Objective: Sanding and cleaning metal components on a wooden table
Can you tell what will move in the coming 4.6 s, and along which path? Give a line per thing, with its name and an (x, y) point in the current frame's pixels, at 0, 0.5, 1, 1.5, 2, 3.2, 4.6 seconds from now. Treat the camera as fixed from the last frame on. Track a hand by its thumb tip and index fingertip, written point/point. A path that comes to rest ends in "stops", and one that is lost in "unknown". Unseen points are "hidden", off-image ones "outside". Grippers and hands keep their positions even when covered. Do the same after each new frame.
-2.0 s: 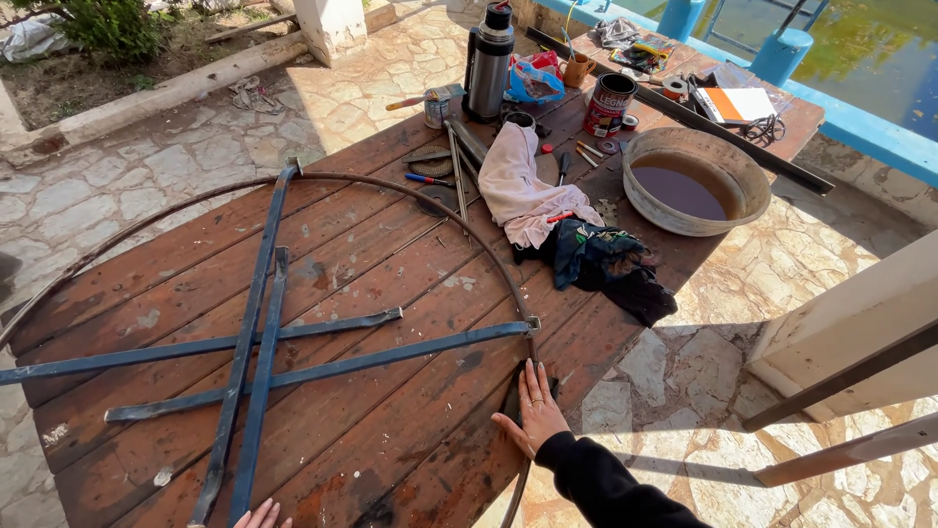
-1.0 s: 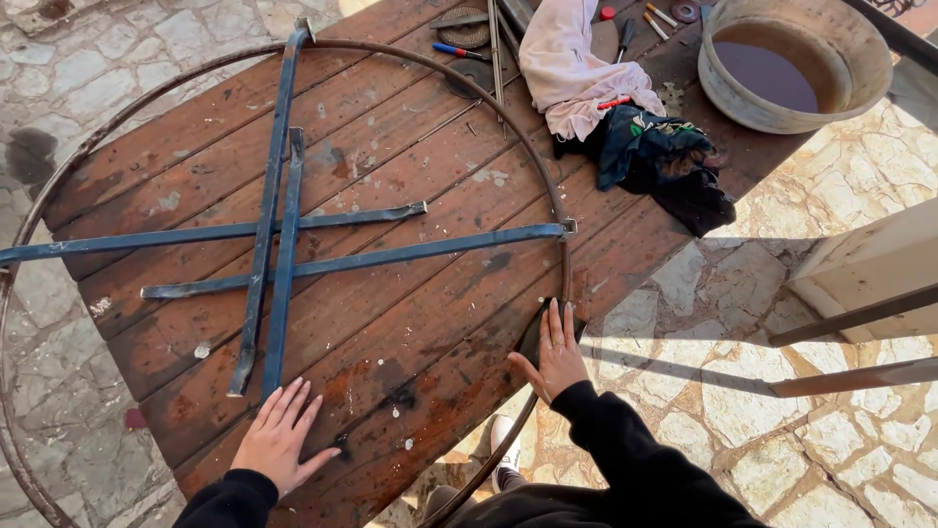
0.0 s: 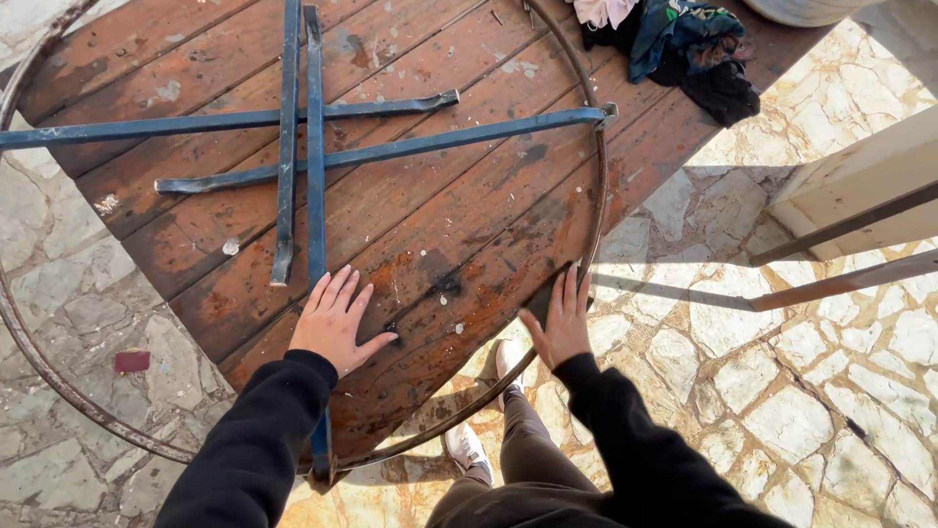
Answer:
dark sandpaper piece: (554, 302) (555, 286) (516, 348) (478, 398) (515, 366) (457, 424) (488, 381)
right hand: (516, 313)/(559, 273) (523, 296)/(569, 260) (483, 367)/(530, 321) (445, 448)/(470, 380) (512, 381)/(501, 368) (404, 497)/(438, 403) (434, 433)/(487, 360)

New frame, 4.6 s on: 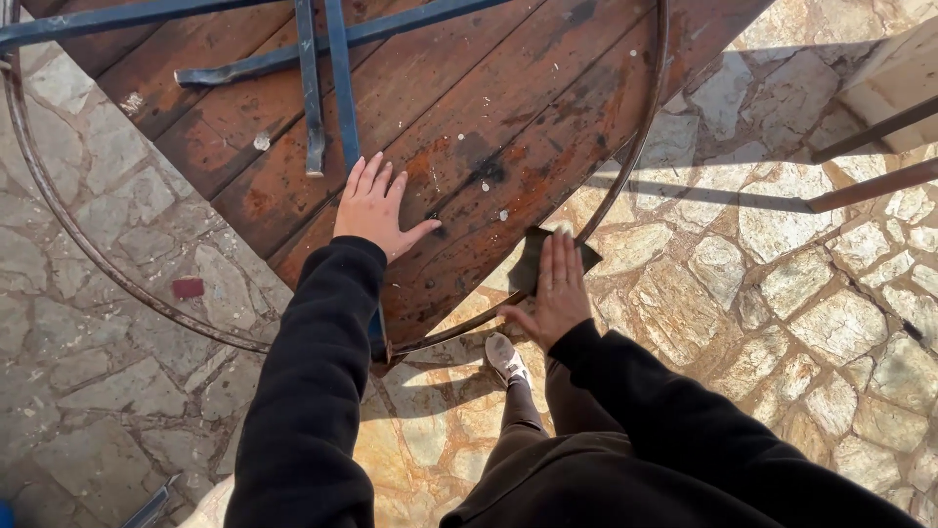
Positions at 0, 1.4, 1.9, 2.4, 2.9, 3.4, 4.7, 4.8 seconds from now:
dark sandpaper piece: (548, 260) (630, 154) (646, 121) (658, 29) (662, 52) (664, 17) (686, 65) (687, 21)
left hand: (439, 226)/(404, 173) (440, 223)/(413, 171) (435, 218)/(410, 158) (440, 224)/(412, 156) (439, 180)/(396, 113) (747, 109)/(608, 107) (840, 147)/(697, 142) (826, 160)/(686, 155)
right hand: (495, 313)/(546, 239) (585, 209)/(628, 134) (631, 187)/(634, 100) (639, 74)/(644, 4) (655, 121)/(645, 28) (679, 70)/(639, 0) (683, 133)/(669, 46) (673, 77)/outside

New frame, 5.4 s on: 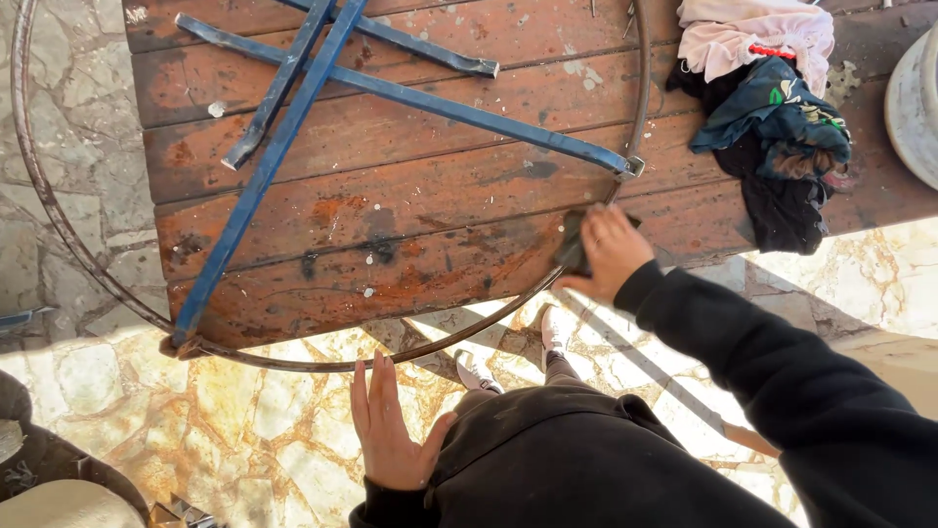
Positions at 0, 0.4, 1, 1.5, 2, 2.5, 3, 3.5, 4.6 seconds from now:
dark sandpaper piece: (589, 241) (551, 288) (601, 215) (588, 242) (576, 258) (601, 237) (582, 255) (575, 262) (547, 288)
left hand: (450, 416)/(388, 363) (455, 393)/(414, 352) (460, 404)/(414, 353) (458, 407)/(413, 355) (452, 412)/(415, 355) (445, 419)/(414, 358) stops
right hand: (552, 298)/(578, 229) (525, 349)/(526, 283) (584, 264)/(593, 203) (530, 282)/(576, 221) (526, 259)/(576, 233) (547, 232)/(601, 210) (519, 259)/(582, 232) (509, 279)/(570, 243) (480, 304)/(547, 266)

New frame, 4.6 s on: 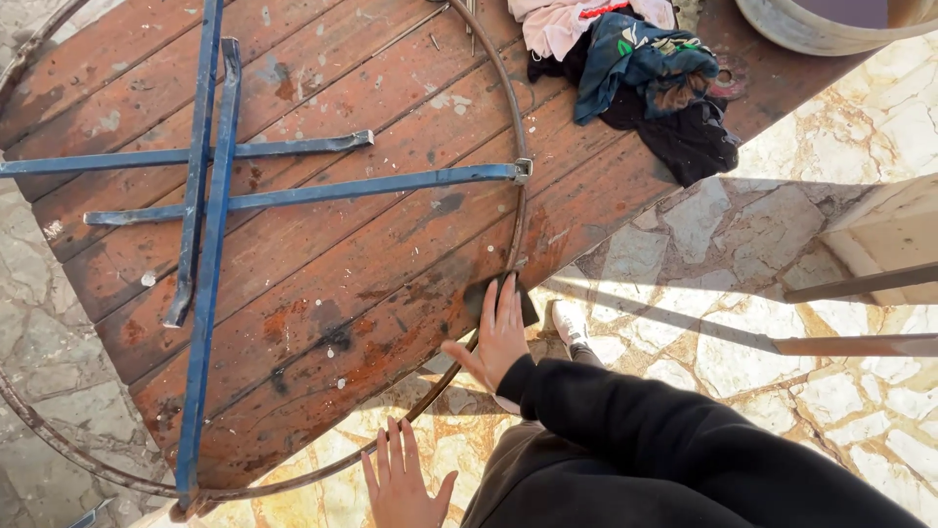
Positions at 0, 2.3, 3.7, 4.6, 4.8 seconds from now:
dark sandpaper piece: (500, 304) (524, 260) (521, 227) (509, 255) (508, 249)
left hand: (458, 469)/(404, 421) (433, 413)/(429, 398) (459, 460)/(405, 415) stops
right hand: (442, 346)/(492, 283) (464, 289)/(516, 234) (478, 253)/(507, 207) (477, 298)/(499, 236) (480, 290)/(496, 227)

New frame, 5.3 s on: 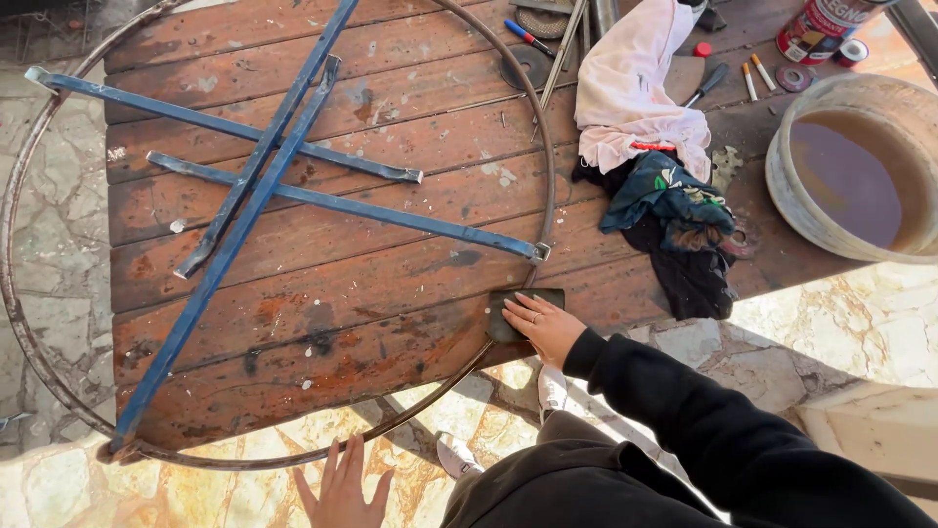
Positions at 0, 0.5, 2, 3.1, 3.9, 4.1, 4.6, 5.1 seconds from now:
dark sandpaper piece: (522, 314) (630, 285) (675, 272) hidden hidden hidden hidden hidden
teal rag with green and white print: (668, 201) (661, 192) hidden (557, 320) (552, 321) (559, 307) (555, 300) (533, 325)
left hand: (397, 467)/(361, 436) (518, 407)/(485, 370) unknown
right hand: (524, 339)/(502, 313) (679, 223)/(703, 191) (713, 268)/(710, 259) (604, 312)/(602, 295) (617, 324)/(608, 308) (615, 270)/(618, 248) (612, 266)/(611, 254) (531, 258)/(517, 242)

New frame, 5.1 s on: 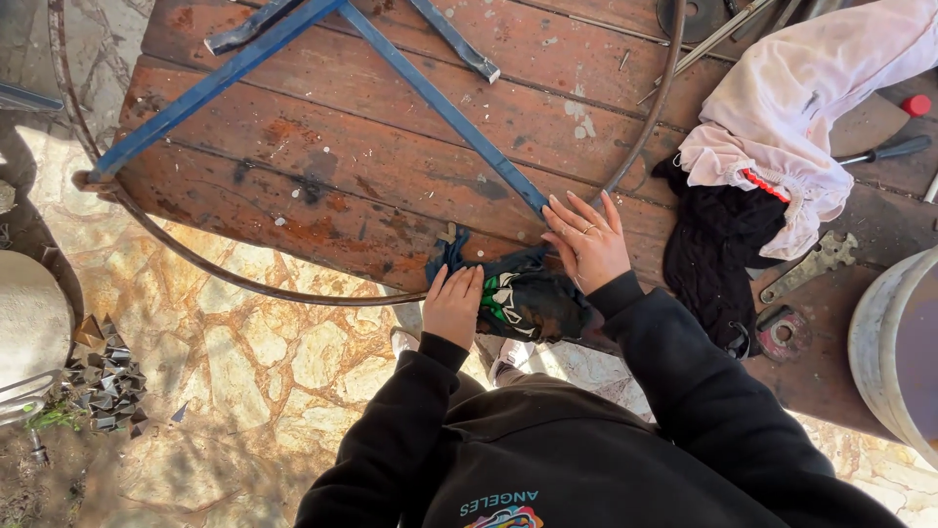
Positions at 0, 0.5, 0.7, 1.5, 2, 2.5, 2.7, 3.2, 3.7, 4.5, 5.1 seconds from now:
teal rag with green and white print: (513, 295) (535, 290) (503, 299) (382, 283) (372, 314) (209, 252) (193, 231) (285, 287) (392, 356) (119, 233) (210, 231)
left hand: (478, 284)/(482, 265) (526, 268)/(530, 249) (458, 295)/(470, 275) (427, 300)/(430, 282) (354, 311)/(361, 294) (206, 258)/(215, 240) (185, 235)/(193, 218) (321, 307)/(316, 283) (374, 338)/(396, 325) (131, 359)/(141, 344) (130, 319)/(142, 306)
right hand: (546, 232)/(542, 209) (549, 244)/(544, 212) (549, 246)/(544, 210) (540, 258)/(542, 208) (547, 263)/(547, 215) (516, 278)/(522, 223) (493, 305)/(503, 254) (451, 339)/(452, 297) (430, 369)/(460, 308) (147, 248)/(92, 226) (216, 261)/(177, 238)

